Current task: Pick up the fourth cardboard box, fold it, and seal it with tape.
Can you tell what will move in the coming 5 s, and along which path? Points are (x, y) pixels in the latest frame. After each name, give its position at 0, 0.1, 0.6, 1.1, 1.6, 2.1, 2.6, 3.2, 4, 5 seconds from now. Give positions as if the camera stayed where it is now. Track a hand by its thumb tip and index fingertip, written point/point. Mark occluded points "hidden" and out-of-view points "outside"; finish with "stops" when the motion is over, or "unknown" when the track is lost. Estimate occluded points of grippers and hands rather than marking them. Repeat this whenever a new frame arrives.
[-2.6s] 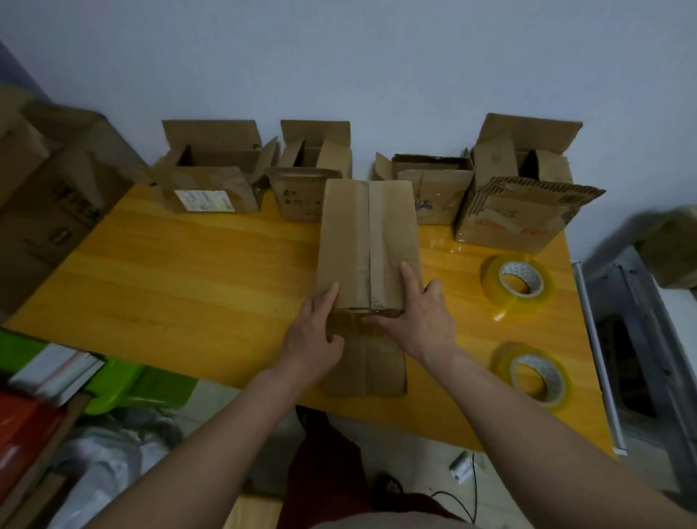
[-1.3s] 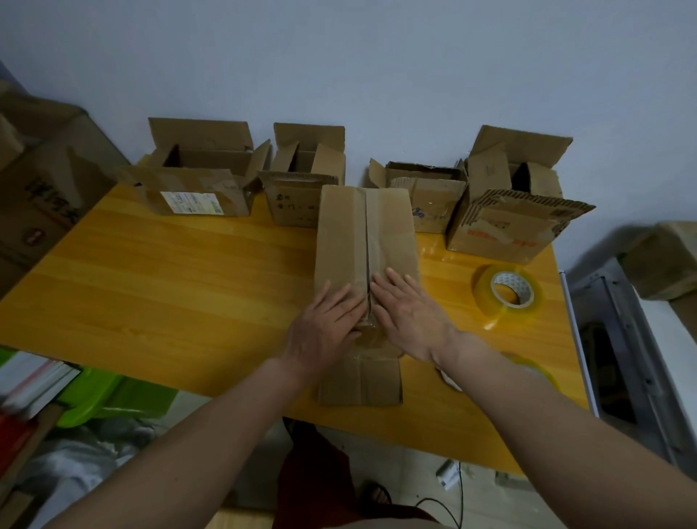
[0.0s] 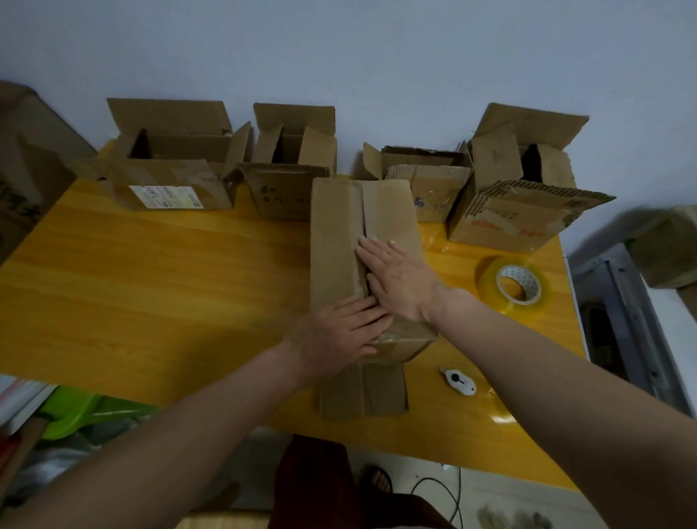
long brown cardboard box with closed flaps: (367, 278) (368, 277) (367, 271) (371, 270) (373, 281) (373, 293) (381, 304) (378, 299) (371, 292) (380, 309)
left hand: (375, 352)/(388, 317) (373, 351)/(388, 321) (375, 341)/(389, 323) (371, 343)/(385, 326) (369, 364)/(350, 292) (380, 349)/(351, 280) (390, 362)/(351, 282) (408, 368)/(396, 296) (423, 286)/(386, 237) (416, 388)/(427, 335)
right hand: (367, 271)/(357, 241) (367, 258)/(359, 226) (353, 227)/(347, 198) (349, 177)/(365, 195) (359, 231)/(371, 198) (359, 327)/(366, 289) (414, 329)/(437, 291) (416, 332)/(433, 291) (413, 328)/(427, 286) (447, 342)/(454, 312)

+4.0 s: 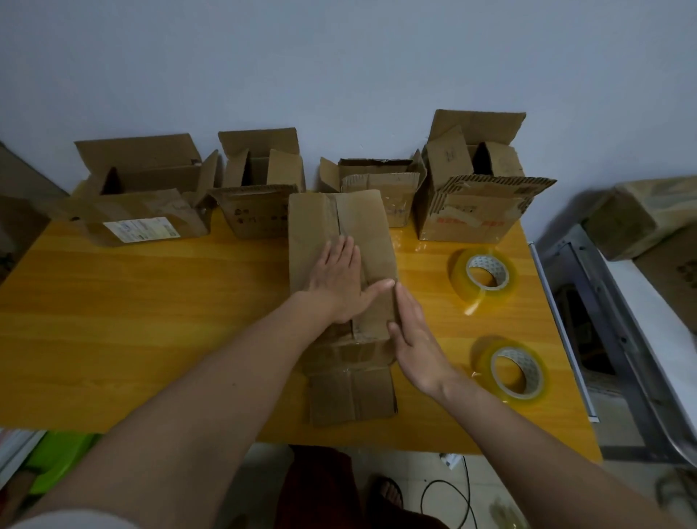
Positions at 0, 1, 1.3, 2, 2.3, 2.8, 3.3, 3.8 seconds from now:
long brown cardboard box with closed flaps: (344, 292) (347, 299) (351, 298) (351, 301) (348, 307) stops
roll of yellowish packing tape: (512, 371) (512, 371) (515, 371) (504, 355) (490, 314) (475, 321) (475, 292) (503, 297)
left hand: (391, 280)/(354, 241) (394, 375)/(398, 324) (408, 378)/(415, 319) (423, 367)/(414, 301) (457, 312)/(451, 259) (458, 313)/(451, 310) (412, 276)/(410, 288) (437, 302)/(433, 310)
right hand: (387, 321)/(396, 281) (420, 330)/(425, 302) (503, 392)/(506, 365) (523, 381)/(514, 361) (514, 348)/(505, 325) (493, 350)/(480, 322) (482, 339)/(525, 260) (486, 311)/(500, 294)

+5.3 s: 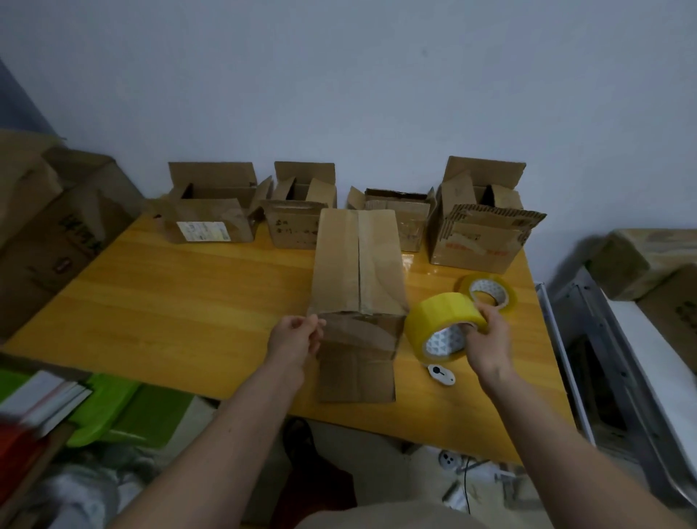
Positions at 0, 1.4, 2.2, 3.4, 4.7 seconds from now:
long brown cardboard box with closed flaps: (358, 292) (358, 292) (358, 292) (339, 289) (372, 286)
roll of yellowish packing tape: (445, 326) (454, 311) (440, 320) (398, 362) (322, 338)
left hand: (312, 317)/(316, 323) (297, 309)/(296, 317) (316, 319)/(311, 329) (372, 329)/(360, 310) (304, 310)/(334, 295)
right hand: (461, 317)/(462, 305) (481, 317)/(481, 283) (468, 328)/(466, 302) (403, 398)/(390, 362) (372, 357)/(374, 352)

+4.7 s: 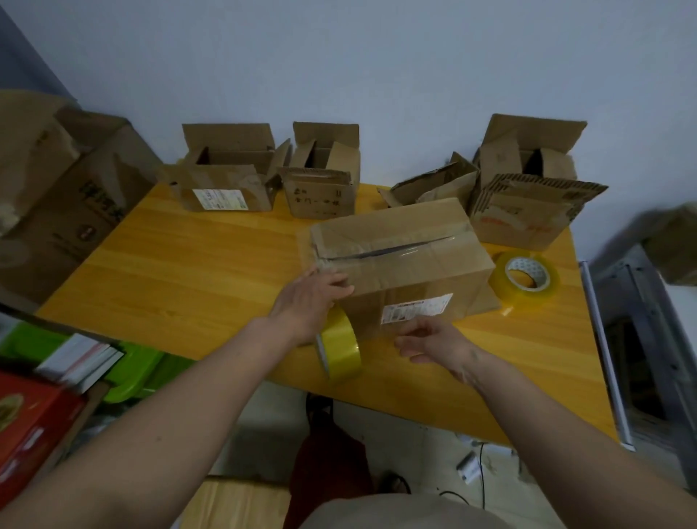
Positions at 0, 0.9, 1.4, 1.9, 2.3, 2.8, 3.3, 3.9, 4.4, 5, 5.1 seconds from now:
long brown cardboard box with closed flaps: (397, 265) (398, 242) stops
roll of yellowish packing tape: (338, 344) (338, 344) (338, 344) (323, 292) (333, 312) (320, 308) (322, 312) (323, 317) (317, 318) (320, 332) (335, 336)
small white box cutter: hidden (464, 356) (414, 290) (332, 245) (329, 244) (327, 236) (331, 265) (329, 268) (355, 265) (352, 261) (388, 283)
left hand: (323, 290)/(355, 275) (332, 258)/(345, 244) (335, 262)/(275, 248) (341, 272)/(325, 270) (338, 286)/(328, 287) (336, 287)/(332, 272) (332, 285)/(322, 273) (334, 288)/(323, 279) (325, 290)/(314, 278) (324, 306)/(320, 295) (335, 312)/(331, 299)
right hand: (395, 343)/(398, 337) (464, 358)/(474, 345) (408, 294)/(409, 294) (330, 249)/(331, 247) (328, 249)/(325, 244) (325, 242)/(327, 239) (341, 269)/(333, 265) (348, 272)/(336, 265) (371, 266)/(362, 259) (356, 265)/(354, 263) (386, 291)/(386, 292)

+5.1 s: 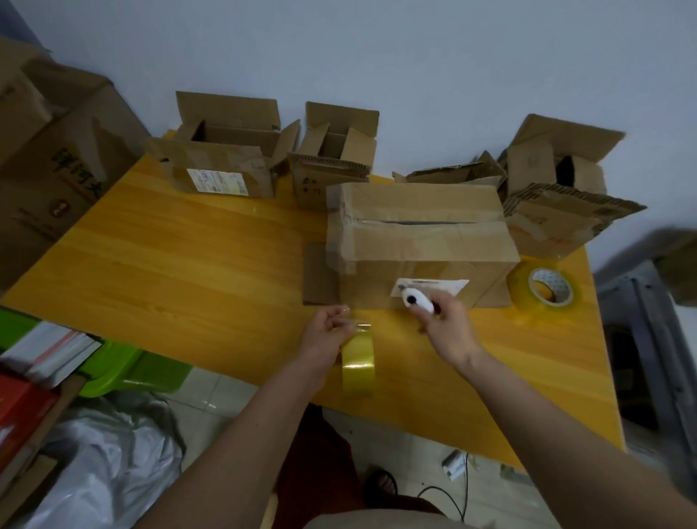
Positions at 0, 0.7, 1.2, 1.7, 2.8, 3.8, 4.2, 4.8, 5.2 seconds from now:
long brown cardboard box with closed flaps: (419, 244) (419, 244) (419, 244) (419, 244) (419, 244) (419, 244) (422, 242) (402, 273) (392, 268)
roll of yellowish packing tape: (358, 359) (434, 373) (458, 381) (470, 369) (496, 352) (558, 405) (540, 397) stops
small white box cutter: (417, 300) (480, 382) stops
left hand: (353, 326)/(348, 310) (437, 349)/(439, 323) (466, 347)/(465, 331) (473, 346)/(475, 344) (483, 326)/(489, 328) (419, 346)/(427, 341) (327, 223)/(336, 209) (357, 235)/(349, 232) (346, 245)/(366, 221)
right hand: (411, 306)/(411, 307) (475, 326)/(470, 325) (462, 335)/(467, 344) (469, 338)/(482, 343) (500, 352)/(513, 304) (535, 391)/(530, 346) (395, 272)/(405, 243) (409, 251)/(436, 250) (399, 275)/(419, 271)

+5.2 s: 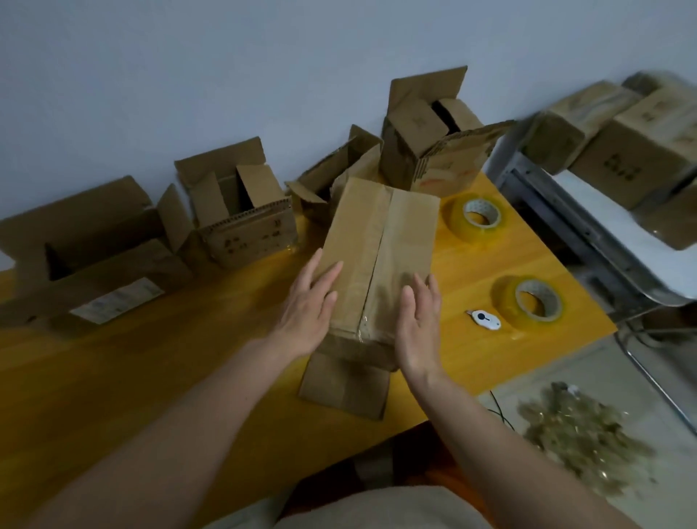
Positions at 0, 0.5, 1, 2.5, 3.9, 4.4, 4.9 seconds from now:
long brown cardboard box with closed flaps: (376, 278) (364, 276) (364, 278) (368, 271) (357, 318) (390, 290) (385, 275)
left hand: (336, 288)/(337, 254) (358, 332)/(347, 278) (332, 369)/(340, 278) (304, 280)/(312, 275) (331, 358)/(346, 300) (389, 279)/(347, 254) (433, 328)/(404, 271)
right hand: (410, 287)/(415, 270) (363, 340)/(374, 291) (337, 338)/(346, 277) (342, 330)/(345, 278) (406, 254)/(420, 263) (439, 274)/(445, 277) (434, 267)/(435, 274)

